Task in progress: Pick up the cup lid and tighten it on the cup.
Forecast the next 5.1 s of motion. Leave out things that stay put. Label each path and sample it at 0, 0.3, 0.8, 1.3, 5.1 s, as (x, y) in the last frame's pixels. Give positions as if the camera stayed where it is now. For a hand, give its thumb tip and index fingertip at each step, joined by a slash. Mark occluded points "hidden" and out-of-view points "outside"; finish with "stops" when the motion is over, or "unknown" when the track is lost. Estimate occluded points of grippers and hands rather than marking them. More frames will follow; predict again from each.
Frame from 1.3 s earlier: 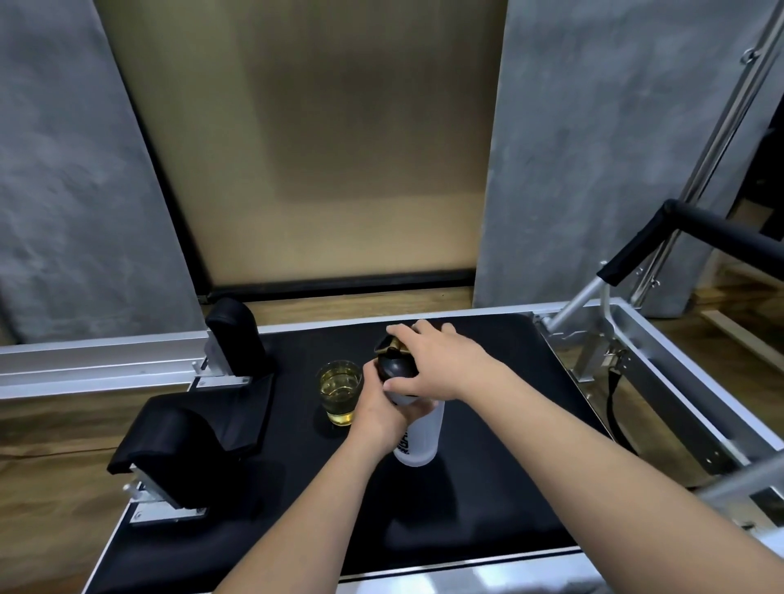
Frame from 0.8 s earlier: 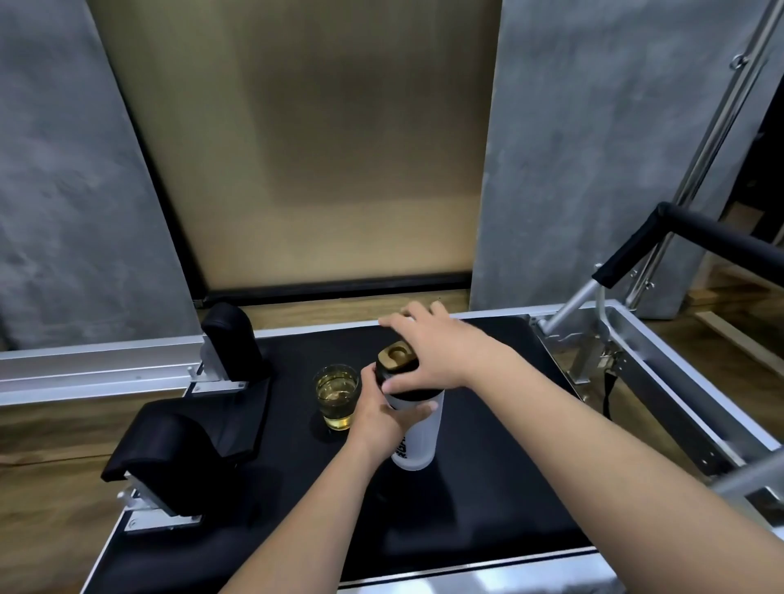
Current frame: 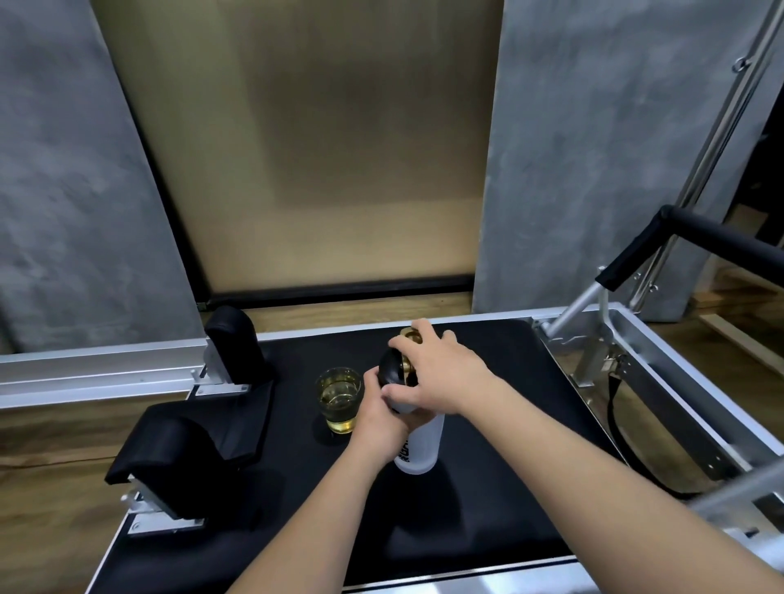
black and gold cup lid: (409, 369) (410, 374) (410, 377) (406, 375) (418, 343)
left hand: (411, 378)/(399, 372) (434, 403)/(384, 370) (433, 421)/(400, 378) (415, 390)/(399, 381) unknown
right hand: (383, 390)/(393, 347) (377, 403)/(376, 319) (364, 376)/(407, 337) (371, 381)/(407, 348) (396, 361)/(419, 305)

